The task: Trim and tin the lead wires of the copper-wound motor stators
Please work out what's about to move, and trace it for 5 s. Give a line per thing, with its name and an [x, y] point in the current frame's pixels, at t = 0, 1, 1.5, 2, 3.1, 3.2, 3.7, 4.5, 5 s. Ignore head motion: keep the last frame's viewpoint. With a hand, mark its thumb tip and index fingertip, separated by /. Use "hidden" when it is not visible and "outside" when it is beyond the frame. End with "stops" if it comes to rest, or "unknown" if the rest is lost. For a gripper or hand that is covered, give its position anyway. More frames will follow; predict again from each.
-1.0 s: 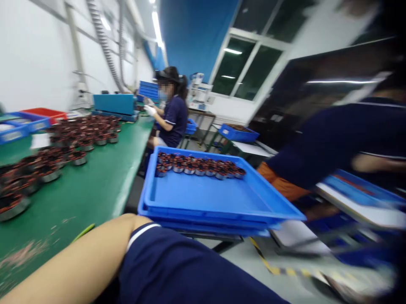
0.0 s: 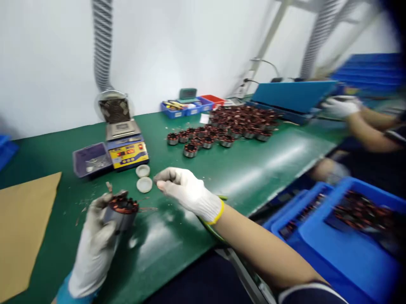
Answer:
copper-wound motor stator: [121, 212] [115, 232] [104, 223] [109, 212] [119, 214] [124, 232] [113, 208] [113, 225] [113, 225]
left hand: [114, 208]/[110, 196] [106, 231]/[109, 207] [94, 218]/[109, 208] [103, 202]/[115, 197] [125, 238]/[118, 204] [115, 229]/[114, 209] [97, 209]/[106, 197] [106, 207]/[120, 199] [100, 209]/[122, 201]
right hand: [148, 182]/[149, 184] [116, 208]/[128, 210] [126, 205]/[131, 208] [112, 215]/[116, 216] [121, 210]/[131, 214] [123, 206]/[137, 210] [130, 224]/[139, 230] [143, 212]/[138, 201] [143, 215]/[143, 211]

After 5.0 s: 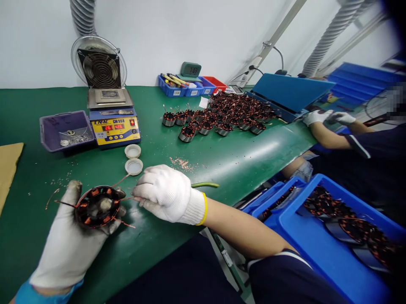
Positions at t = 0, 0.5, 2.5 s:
copper-wound motor stator: [98, 209] [103, 203] [117, 206]
left hand: [82, 190]/[109, 182] [78, 194]/[92, 186] [40, 205]/[111, 177]
right hand: [135, 199]/[134, 194] [136, 190]/[130, 175] [144, 183]/[146, 189]

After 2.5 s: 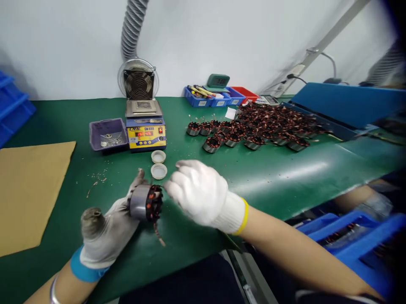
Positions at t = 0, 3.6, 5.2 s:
copper-wound motor stator: [146, 203] [124, 215] hidden
green-handled wire cutters: [232, 199] [232, 199] [213, 208]
left hand: [93, 191]/[141, 176] [63, 209]/[143, 175] unknown
right hand: [171, 186]/[172, 193] [151, 187]/[159, 196] [222, 250]/[230, 196]

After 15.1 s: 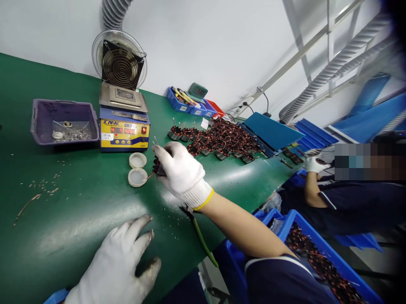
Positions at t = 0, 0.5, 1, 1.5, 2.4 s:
copper-wound motor stator: [162, 165] [149, 167] [149, 71] [120, 71] hidden
right hand: [157, 169]/[151, 150] [140, 165]/[140, 161] [145, 66]/[141, 70] [118, 67]/[116, 72] unknown

